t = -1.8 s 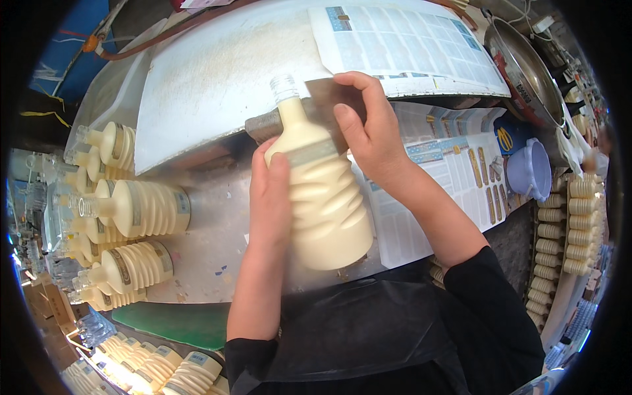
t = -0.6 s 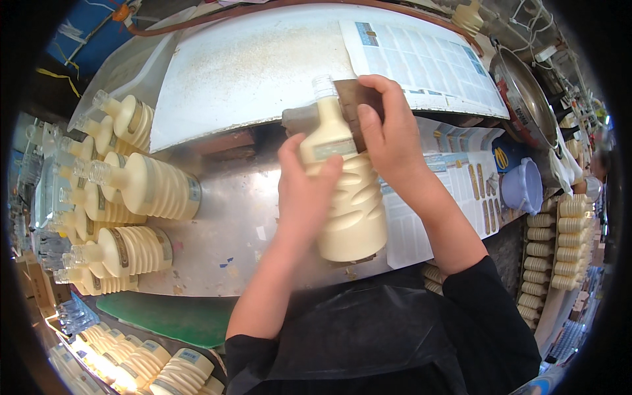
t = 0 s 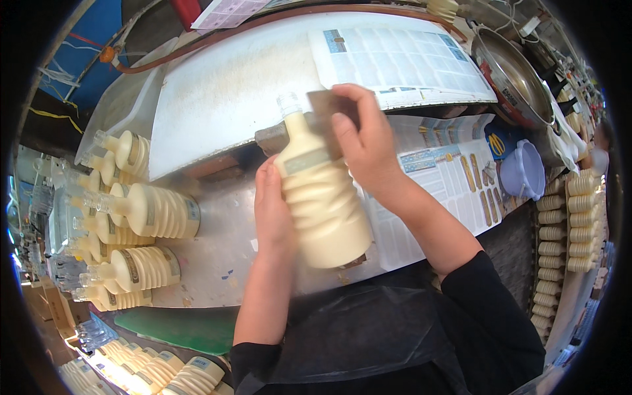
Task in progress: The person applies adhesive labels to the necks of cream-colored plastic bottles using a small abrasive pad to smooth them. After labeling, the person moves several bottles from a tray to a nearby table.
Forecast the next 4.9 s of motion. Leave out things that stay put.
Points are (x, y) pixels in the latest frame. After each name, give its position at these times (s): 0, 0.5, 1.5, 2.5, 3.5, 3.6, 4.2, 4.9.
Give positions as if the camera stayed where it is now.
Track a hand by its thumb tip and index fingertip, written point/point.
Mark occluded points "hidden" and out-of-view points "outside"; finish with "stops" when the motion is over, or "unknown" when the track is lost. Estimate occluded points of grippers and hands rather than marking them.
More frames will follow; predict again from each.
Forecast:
cream ribbed bottle: (320, 193) (328, 208) (314, 189) stops
brown smoothing pad: (330, 115) (379, 112) (441, 114) (464, 133) (385, 268) stops
blue barcode label: hidden hidden hidden (451, 97) (332, 234) stops
left hand: (266, 166)/(285, 154) (270, 156)/(288, 147) (318, 227)/(280, 195) (304, 230)/(272, 206) (320, 239)/(285, 209) (321, 240)/(285, 210) unknown
right hand: (338, 116)/(338, 90) (268, 147)/(267, 127) (441, 89)/(429, 91) (459, 108)/(455, 98) (362, 243)/(365, 211) (358, 238)/(363, 201) (346, 237)/(358, 191) (348, 233)/(355, 190)

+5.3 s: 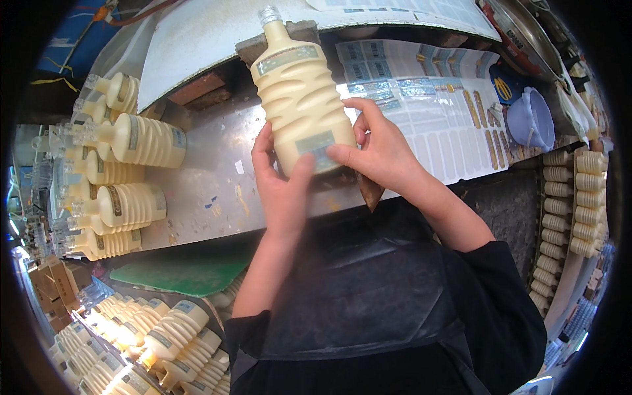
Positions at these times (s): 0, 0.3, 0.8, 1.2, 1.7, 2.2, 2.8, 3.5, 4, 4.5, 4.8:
brown smoothing pad: (370, 192) (372, 186) (368, 187) (372, 137) (306, 185) (289, 183) (346, 120) hidden hidden (309, 62) (336, 52)
left hand: (308, 154)/(269, 125) (312, 156)/(269, 125) (316, 155)/(270, 126) (318, 155)/(270, 125) (273, 144)/(271, 123) (253, 146)/(272, 122) (303, 138)/(267, 123) (282, 137)/(273, 123) (261, 139)/(277, 126) (269, 71)/(260, 74) (261, 71)/(267, 72)
right hand: (333, 151)/(346, 105) (331, 146)/(345, 107) (330, 146)/(347, 108) (358, 100)/(350, 91) (340, 187)/(329, 182) (317, 177)/(314, 164) (351, 125)/(353, 92) (324, 184)/(318, 174) (315, 163)/(308, 142) (317, 56)/(323, 43) (337, 58)/(338, 43)

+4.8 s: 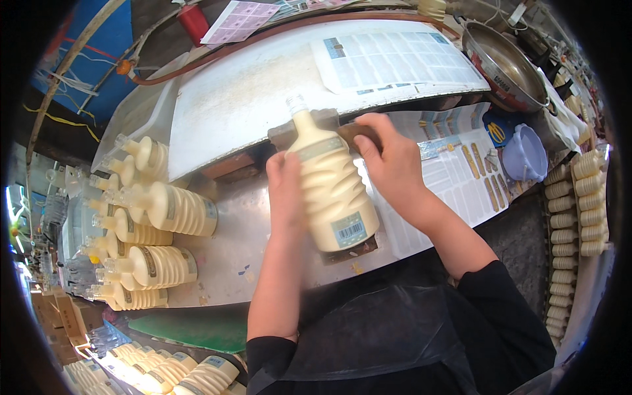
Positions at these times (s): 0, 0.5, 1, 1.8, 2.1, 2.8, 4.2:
brown smoothing pad: (355, 137) (360, 158) (363, 173) (427, 232) (427, 223) (443, 190) (466, 263)
gold strip label: (470, 161) (470, 161) (470, 161) (470, 161) (470, 161) (470, 161) (460, 223)
blue strip label with gold seal: hidden hidden (444, 148) (444, 148) (444, 148) (443, 147) (454, 178)
left hand: (290, 153)/(293, 152) (288, 172)/(288, 159) (339, 244)/(314, 213) (336, 236)/(319, 205) (350, 237)/(311, 205) (341, 237)/(308, 206) (391, 245)/(392, 234)
right hand: (357, 143)/(357, 128) (295, 184)/(288, 167) (360, 150)/(356, 139) (414, 196)/(413, 199) (422, 191)/(421, 178) (445, 160)/(440, 150) (458, 231)/(454, 229)

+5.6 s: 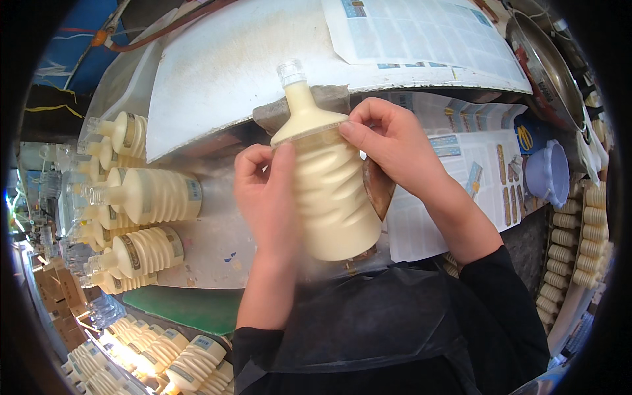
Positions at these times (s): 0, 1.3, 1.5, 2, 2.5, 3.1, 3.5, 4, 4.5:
brown smoothing pad: (378, 188) (382, 187) (376, 188) (376, 187) (376, 189) (367, 198) (373, 191) stops
left hand: (284, 146)/(276, 154) (298, 136)/(281, 125) (303, 135)/(283, 125) (304, 137)/(282, 125) (297, 135)/(283, 122) (303, 135)/(284, 122) unknown
right hand: (341, 127)/(349, 134) (342, 122)/(339, 116) (332, 131)/(336, 119) (337, 128)/(335, 119) (337, 129)/(331, 120) (330, 138)/(332, 118) (337, 129)/(331, 116) stops

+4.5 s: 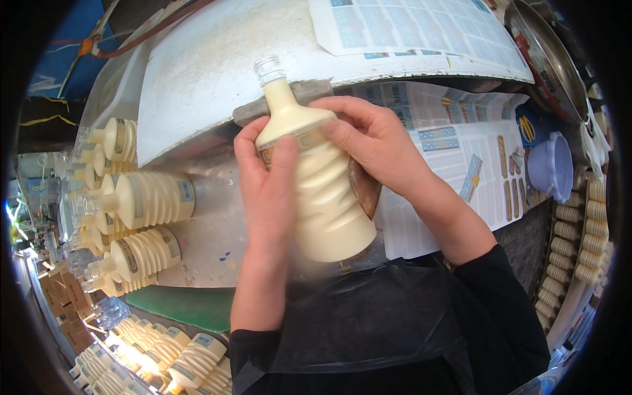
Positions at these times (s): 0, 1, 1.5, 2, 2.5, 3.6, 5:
brown smoothing pad: (364, 188) (373, 175) (354, 128) (355, 180) (350, 186) (359, 182) (314, 141)
left hand: (285, 136)/(269, 122) (283, 133)/(272, 121) (268, 134)/(272, 121) (250, 142)/(274, 123) (268, 137)/(280, 126) (273, 137)/(278, 126) (278, 130)/(279, 122)
right hand: (323, 124)/(312, 112) (346, 109)/(327, 103) (360, 118)/(356, 93) (313, 127)/(328, 112) (302, 136)/(330, 114) (314, 130)/(333, 110) (334, 141)/(321, 119)

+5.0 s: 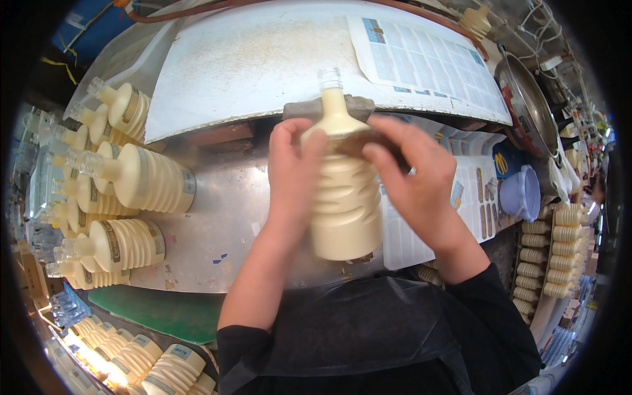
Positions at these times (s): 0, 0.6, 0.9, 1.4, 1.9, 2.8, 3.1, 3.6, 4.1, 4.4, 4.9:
brown smoothing pad: (363, 144) (356, 121) (333, 150) hidden hidden (385, 116) (340, 106) (352, 109) (374, 106) (373, 115) (346, 168)
left hand: (314, 134)/(309, 128) (318, 136)/(308, 128) (303, 133)/(306, 128) (284, 141)/(301, 135) (262, 145)/(303, 135) (294, 135)/(301, 129) (320, 133)/(304, 126) (325, 131)/(304, 129) (300, 135)/(301, 132) (305, 141)/(309, 136) (292, 137)/(312, 136)
right hand: (378, 147)/(376, 126) (371, 126)/(372, 98) (357, 177)/(345, 158) (322, 209)/(304, 190) (311, 201)/(299, 187) (385, 113)/(391, 94) (350, 98)/(359, 78) (366, 95)/(369, 79) (380, 99)/(384, 80) (380, 118)/(389, 99) (370, 182)/(367, 165)

